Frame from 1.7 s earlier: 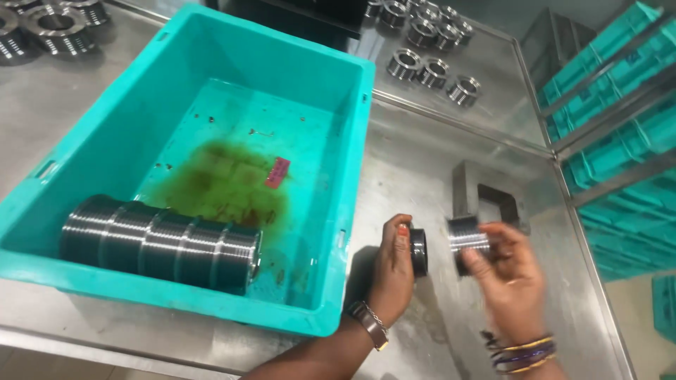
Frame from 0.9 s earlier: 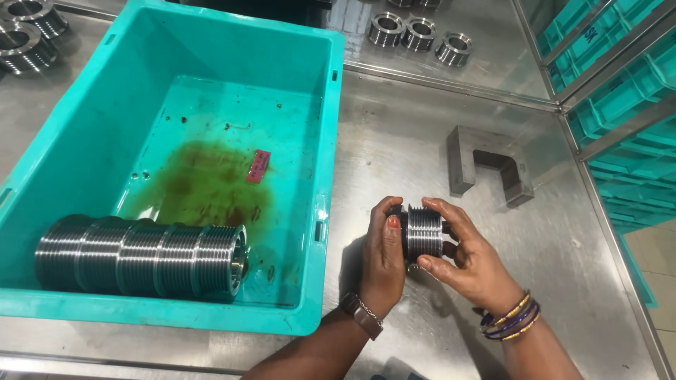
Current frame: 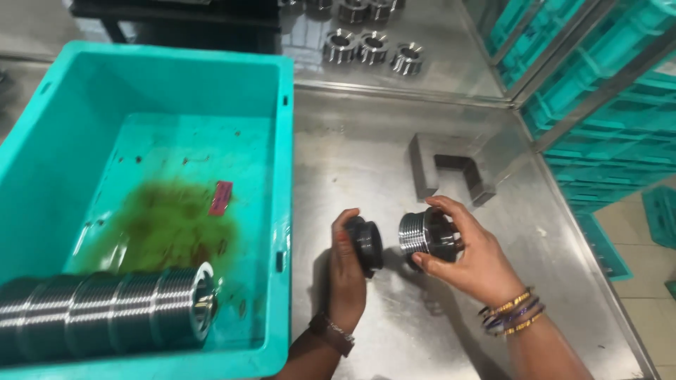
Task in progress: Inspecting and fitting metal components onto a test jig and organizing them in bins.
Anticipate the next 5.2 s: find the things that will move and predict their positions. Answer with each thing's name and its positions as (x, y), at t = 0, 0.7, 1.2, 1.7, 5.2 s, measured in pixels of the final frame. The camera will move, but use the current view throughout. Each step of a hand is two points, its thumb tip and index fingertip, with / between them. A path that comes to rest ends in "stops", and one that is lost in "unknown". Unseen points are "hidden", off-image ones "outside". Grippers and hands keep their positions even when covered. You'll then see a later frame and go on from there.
black round plug gauge: (364, 245) (373, 243) (374, 243) (373, 244) (379, 260)
grooved steel pulley: (427, 239) (456, 198) (457, 180) (458, 175) (335, 53)
left hand: (342, 233)/(360, 213) (345, 225)/(366, 215) (349, 225)/(368, 213) (349, 225)/(366, 213) (379, 260)/(391, 268)
right hand: (415, 259)/(429, 204) (441, 213)/(455, 206) (441, 201)/(453, 188) (426, 197)/(452, 190) (175, 291)/(138, 292)

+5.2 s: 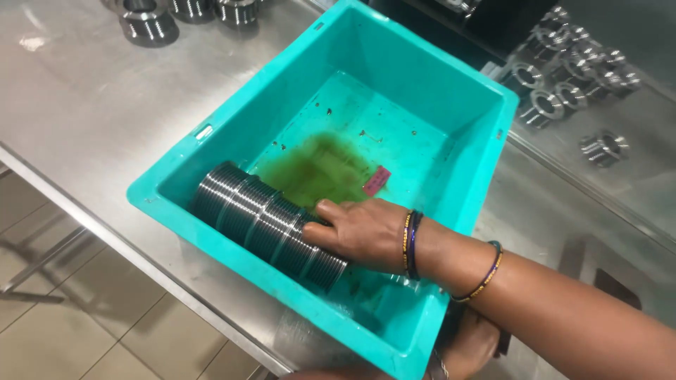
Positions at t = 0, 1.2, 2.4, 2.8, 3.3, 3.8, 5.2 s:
black round plug gauge: (501, 340) (534, 350) (525, 333) (523, 331) (524, 335) (526, 337) hidden
grooved steel pulley: (327, 266) (516, 348) (570, 348) (577, 325) (599, 307) (596, 305) (550, 143)
left hand: (507, 343)/(505, 355) (546, 344)/(533, 309) (524, 309)/(526, 296) (528, 311)/(524, 299) (531, 315)/(522, 299) (534, 311)/(523, 297) (514, 319)/(505, 321)
right hand: (339, 252)/(316, 236) (542, 351)/(540, 318) (570, 368)/(613, 327) (578, 348)/(605, 337) (592, 327)/(620, 319) (561, 310)/(593, 325) (545, 118)/(548, 115)

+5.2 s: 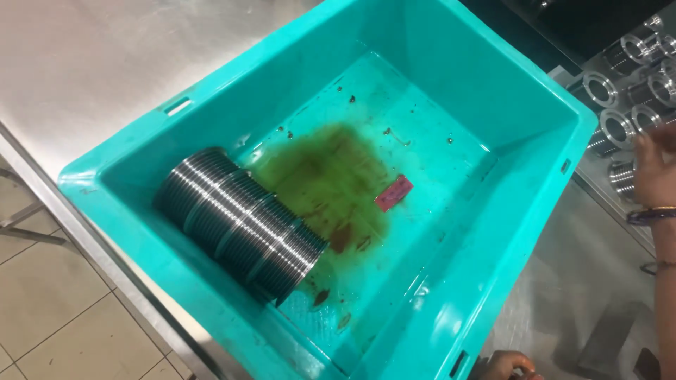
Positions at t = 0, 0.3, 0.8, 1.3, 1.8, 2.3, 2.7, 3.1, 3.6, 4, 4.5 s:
grooved steel pulley: (627, 179) (643, 181) stops
grooved steel pulley: (289, 261) (289, 261) (338, 256) outside outside outside outside outside outside outside outside
left hand: (537, 371)/(526, 370) (545, 370)/(537, 374) outside outside outside outside outside outside outside/(568, 379) outside outside
right hand: (639, 152)/(643, 148) (412, 248)/(419, 199) (365, 267)/(345, 249) outside outside outside outside outside outside outside outside

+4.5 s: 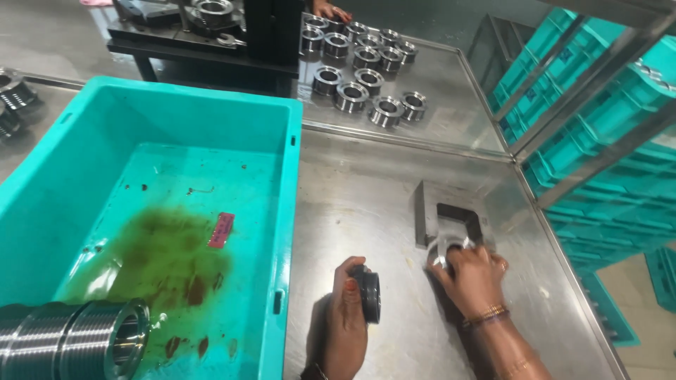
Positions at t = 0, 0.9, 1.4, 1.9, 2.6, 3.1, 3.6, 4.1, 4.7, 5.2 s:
black round plug gauge: (369, 294) (400, 301) hidden hidden (354, 314) (358, 314) (361, 310) (368, 304) stops
grooved steel pulley: (449, 255) (430, 134) (432, 127) stops
grooved steel pulley: (109, 340) (109, 340) (109, 340) (132, 318) (417, 321) (402, 304) (389, 308) (392, 306) (446, 277) (452, 239)
left hand: (352, 277)/(362, 263) (402, 298)/(397, 287) unknown
right hand: (429, 267)/(450, 272) (427, 139)/(434, 128) (209, 246)/(185, 227) (104, 318)/(72, 316) (421, 313)/(412, 290) (396, 335)/(393, 279) (380, 334)/(385, 277) (389, 313)/(388, 277) (440, 297)/(456, 266) (449, 261)/(456, 249)

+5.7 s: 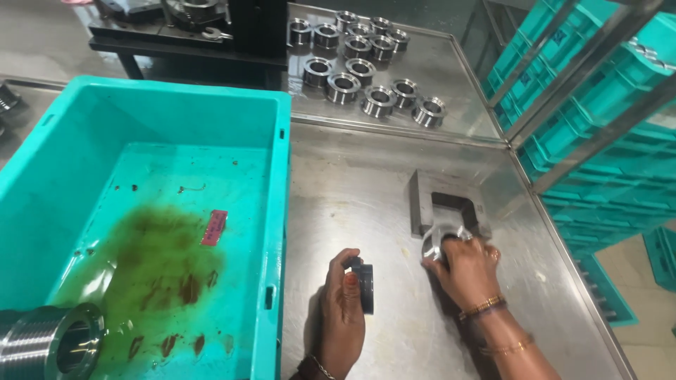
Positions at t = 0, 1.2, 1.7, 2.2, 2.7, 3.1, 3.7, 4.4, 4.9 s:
black round plug gauge: (363, 287) hidden hidden hidden (356, 300) (360, 298) (365, 294) stops
grooved steel pulley: (445, 243) (331, 107) stops
grooved steel pulley: (66, 342) (66, 342) (66, 342) (108, 316) (423, 292) (404, 300) (385, 295) (390, 294) (447, 259)
right hand: (427, 263)/(444, 259) (328, 115)/(330, 102) (115, 259)/(61, 235) (86, 307)/(35, 310) (425, 278)/(417, 257) (405, 330)/(389, 266) (381, 321)/(390, 264) (390, 313)/(396, 262) (441, 278)/(459, 248)

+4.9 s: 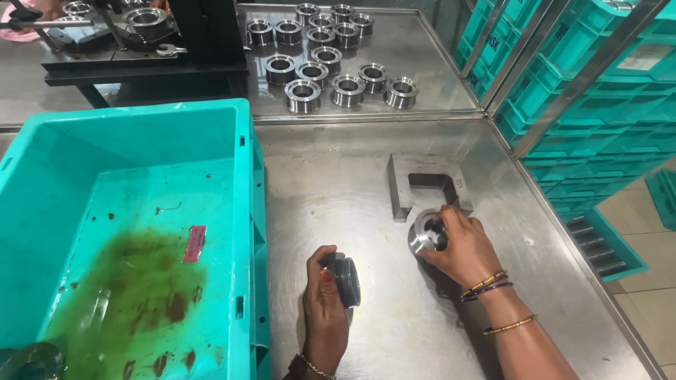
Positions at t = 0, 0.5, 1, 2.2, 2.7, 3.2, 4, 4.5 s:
black round plug gauge: (345, 281) (345, 281) (342, 282) hidden hidden hidden (329, 312) (329, 305)
grooved steel pulley: (429, 234) (431, 202) (428, 239) hidden hidden (427, 95) stops
grooved steel pulley: (30, 362) (30, 362) (30, 362) (30, 362) (30, 362) (69, 361) (373, 289) (361, 296)
left hand: (324, 267)/(338, 252) (325, 267)/(337, 253) (318, 268)/(334, 253) (387, 267)/(383, 263) unknown
right hand: (425, 254)/(439, 222) (425, 223)/(434, 205) (413, 263)/(424, 255) unknown

